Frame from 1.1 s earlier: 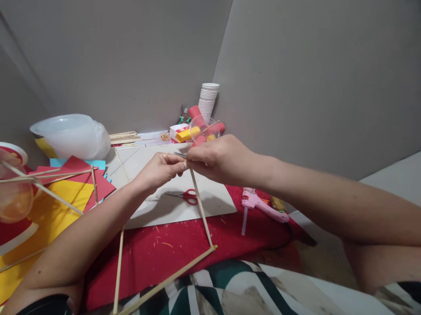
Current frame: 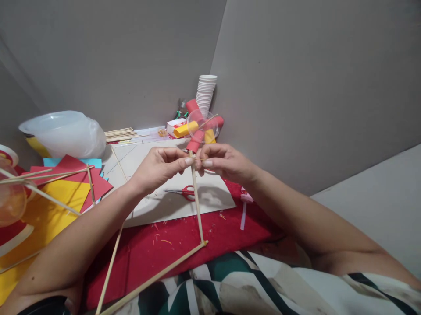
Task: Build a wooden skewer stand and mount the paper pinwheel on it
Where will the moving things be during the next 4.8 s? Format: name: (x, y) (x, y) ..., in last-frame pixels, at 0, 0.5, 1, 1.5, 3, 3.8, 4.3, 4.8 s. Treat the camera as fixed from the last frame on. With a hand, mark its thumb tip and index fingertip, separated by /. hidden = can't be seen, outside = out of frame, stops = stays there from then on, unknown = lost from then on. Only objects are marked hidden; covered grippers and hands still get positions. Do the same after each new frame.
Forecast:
left hand: (203, 162)/(190, 167) (202, 160)/(188, 167) (203, 163)/(187, 168) (188, 165)/(180, 172) (195, 157)/(186, 158) (197, 157)/(190, 159) (193, 159)/(184, 170) (189, 161)/(185, 172)
right hand: (201, 163)/(205, 166) (188, 155)/(193, 155) (175, 157)/(193, 148) (184, 151)/(189, 158) (188, 159)/(193, 159) (193, 161)/(193, 160) (174, 153)/(190, 154) (179, 152)/(189, 154)

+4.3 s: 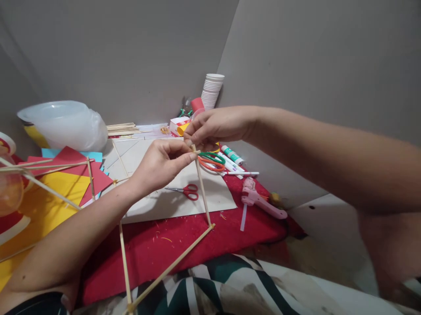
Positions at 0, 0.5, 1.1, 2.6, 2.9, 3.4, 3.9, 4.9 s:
square wooden skewer frame: (164, 216) (162, 220) (160, 226) (168, 214) (168, 214) (174, 205) (175, 204) (183, 197)
left hand: (201, 156)/(191, 167) (197, 158)/(192, 169) (192, 157)/(189, 169) (181, 151)/(181, 158) (179, 156)/(178, 161) (165, 136)/(162, 133) (146, 189)/(137, 194) (148, 181)/(142, 176)
right hand: (182, 148)/(197, 151) (185, 148)/(196, 151) (187, 145)/(193, 152) (188, 167)/(182, 162) (189, 169)/(181, 169) (194, 163)/(189, 152) (197, 163)/(191, 152) (209, 145)/(202, 159)

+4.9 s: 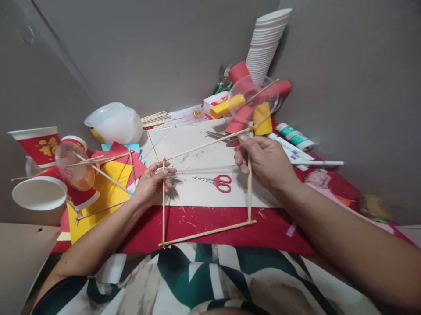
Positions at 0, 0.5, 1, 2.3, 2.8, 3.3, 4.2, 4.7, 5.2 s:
square wooden skewer frame: (207, 188) (209, 187) (209, 188) (202, 197) hidden (200, 167) (193, 171) (184, 175) (184, 175)
left hand: (173, 171)/(168, 165) (170, 165)/(166, 157) (168, 163)/(167, 159) (155, 158)/(153, 152) (146, 189)/(141, 183) (161, 193)/(166, 193) (176, 202)/(175, 203) (162, 177)/(166, 174) (186, 180)/(176, 158)
right hand: (238, 133)/(233, 148) (240, 130)/(230, 147) (232, 132)/(221, 149) (236, 133)/(228, 151) (348, 113)/(292, 109) (254, 183)/(239, 173) (238, 177)/(232, 164) (232, 165)/(230, 152) (191, 155)/(191, 143)

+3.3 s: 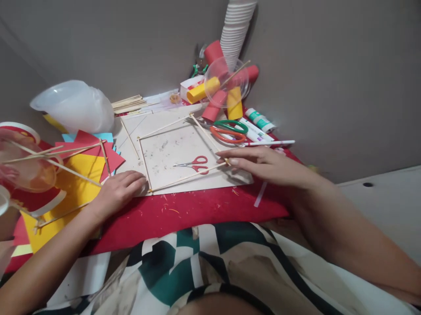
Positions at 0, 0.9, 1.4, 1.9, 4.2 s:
square wooden skewer frame: (178, 152) (171, 158) (162, 163) stops
left hand: (139, 186)/(146, 185) (157, 192)/(155, 194) (139, 169)/(144, 165) (165, 169)/(154, 147) (146, 160)/(146, 149)
right hand: (228, 165)/(215, 157) (213, 162)/(209, 150) (208, 150)/(206, 137) (169, 144)/(168, 132) unknown

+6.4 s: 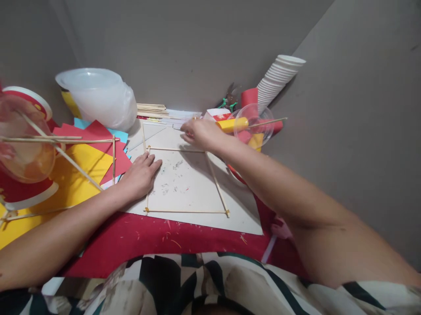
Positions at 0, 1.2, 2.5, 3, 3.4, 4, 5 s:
square wooden skewer frame: (182, 180) (182, 180) (174, 176) (175, 176) (172, 175) (177, 179) (176, 179)
left hand: (152, 171)/(160, 162) (149, 169)/(160, 162) (200, 144)/(201, 145) (200, 144)/(202, 146) (200, 142)/(201, 143) (209, 143)/(208, 148) (200, 146)/(202, 144)
right hand: (184, 134)/(183, 132) (189, 210)/(183, 194) (191, 221)/(184, 194) (189, 222)/(184, 195) (199, 207)/(192, 189) (217, 172)/(213, 161) (215, 183)/(209, 172)

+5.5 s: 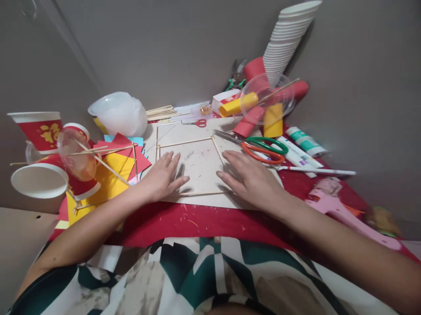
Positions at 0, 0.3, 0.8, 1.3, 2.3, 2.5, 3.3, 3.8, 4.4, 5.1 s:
single wooden skewer: (157, 143) (157, 143) (157, 143) (157, 143) (157, 143) (157, 143) (161, 123) (164, 109) (249, 140) (220, 175)
left hand: (187, 178)/(180, 155) (193, 201)/(186, 170) (193, 200)/(189, 174) (191, 196)/(187, 173) (190, 199)/(187, 175) (190, 199)/(187, 175) (157, 133)/(158, 134) (165, 119)/(164, 120) (171, 119)/(167, 116) unknown
right hand: (221, 172)/(220, 155) (190, 161)/(188, 143) (182, 149)/(182, 139) (181, 147)/(182, 136) (270, 93)/(280, 95) (273, 95)/(280, 96) (196, 122)/(197, 125) (185, 120)/(188, 129) (272, 92)/(259, 119) (229, 143)/(219, 162)

